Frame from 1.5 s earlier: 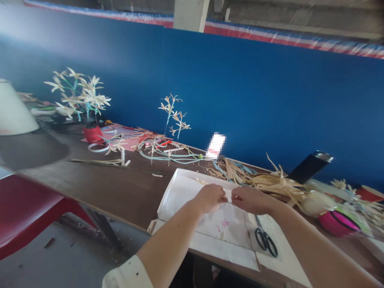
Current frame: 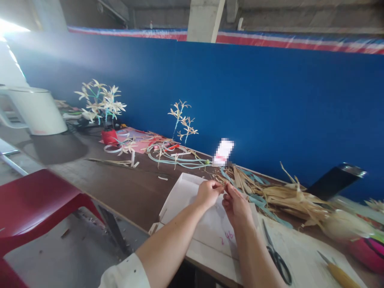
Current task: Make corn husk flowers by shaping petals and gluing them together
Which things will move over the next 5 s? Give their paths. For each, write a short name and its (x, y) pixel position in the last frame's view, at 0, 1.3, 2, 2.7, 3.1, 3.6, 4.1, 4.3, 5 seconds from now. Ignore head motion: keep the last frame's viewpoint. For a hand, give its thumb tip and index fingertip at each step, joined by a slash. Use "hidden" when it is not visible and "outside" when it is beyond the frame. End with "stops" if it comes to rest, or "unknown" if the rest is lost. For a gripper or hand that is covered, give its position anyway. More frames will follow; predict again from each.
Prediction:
small corn husk petal piece: (223, 186) (228, 194) (230, 197) (229, 195) (229, 196) stops
left hand: (225, 187)/(224, 191) (227, 195)/(226, 201) (225, 194)/(226, 199) (233, 195)/(230, 195) (232, 195)/(232, 201) (231, 196)/(231, 200) (230, 199)/(234, 199) (231, 199)/(236, 199) (229, 196)/(230, 205)
right hand: (228, 185)/(227, 184) (230, 188)/(231, 189) (235, 188)/(237, 192) (230, 187)/(231, 191) (230, 188)/(232, 191) stops

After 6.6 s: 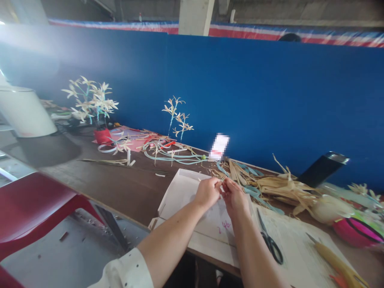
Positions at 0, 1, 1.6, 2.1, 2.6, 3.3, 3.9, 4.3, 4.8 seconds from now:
left hand: (221, 183)/(223, 190) (221, 185)/(223, 194) (223, 187)/(223, 196) (224, 188)/(223, 198) (224, 187)/(224, 197) stops

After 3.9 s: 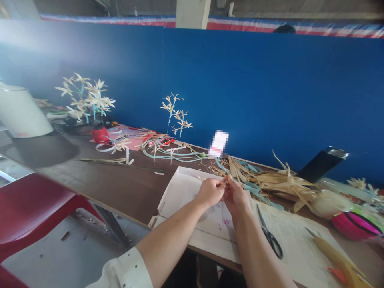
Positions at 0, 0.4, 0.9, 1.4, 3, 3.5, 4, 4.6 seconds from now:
yellow hot glue gun: (338, 261) (338, 261) (338, 261) (338, 261) (344, 270) (354, 254) (367, 231) (266, 208)
right hand: (229, 176)/(227, 180) (230, 175)/(226, 181) (230, 175)/(227, 180) (232, 175)/(228, 174) (325, 266)/outside unknown

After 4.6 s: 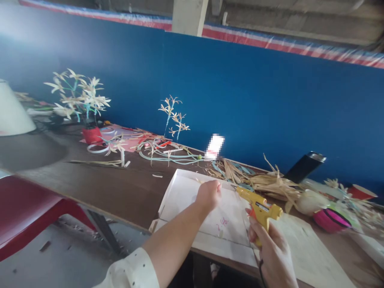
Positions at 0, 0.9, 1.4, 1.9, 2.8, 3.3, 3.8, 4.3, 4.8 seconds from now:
yellow hot glue gun: (260, 207) (252, 202) stops
right hand: (251, 218)/(252, 229) (242, 213)/(244, 225) (242, 213)/(243, 227) (241, 212)/(244, 227) (242, 212)/(244, 225) (243, 211)/(245, 224) (244, 211)/(245, 225) (243, 212)/(245, 227) (242, 213)/(244, 228)

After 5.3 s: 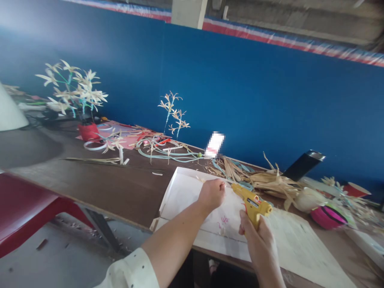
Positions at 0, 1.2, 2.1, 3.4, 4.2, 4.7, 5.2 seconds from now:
yellow hot glue gun: (253, 202) (252, 203) (256, 202) (267, 205) (324, 241) stops
right hand: (242, 212)/(243, 224) (240, 212)/(244, 227) (243, 209)/(246, 225) (256, 213)/(257, 222) unknown

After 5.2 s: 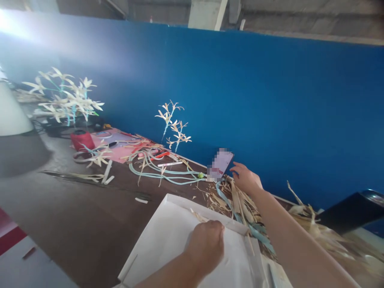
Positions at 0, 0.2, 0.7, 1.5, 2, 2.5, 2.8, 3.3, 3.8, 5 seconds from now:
small corn husk petal piece: (223, 227) (223, 227) (218, 225) (230, 235) (230, 237) (231, 237) (231, 237) (230, 238) (231, 237) (232, 234)
left hand: (220, 230)/(221, 238) (219, 230)/(221, 237) (215, 225)/(219, 233) (225, 235)/(227, 240) (228, 240)/(229, 247) (228, 240)/(230, 247) (227, 241)/(230, 249) (228, 242)/(230, 252) (228, 244)/(230, 253) (224, 239)/(228, 246)
right hand: (235, 173)/(230, 171) (241, 177)/(237, 176) (244, 216)/(242, 209) (239, 230)/(232, 221) (239, 230)/(233, 227) (240, 228)/(232, 225) (239, 228)/(232, 226) (239, 229)/(233, 228) (240, 230)/(232, 229) (247, 228)/(240, 217)

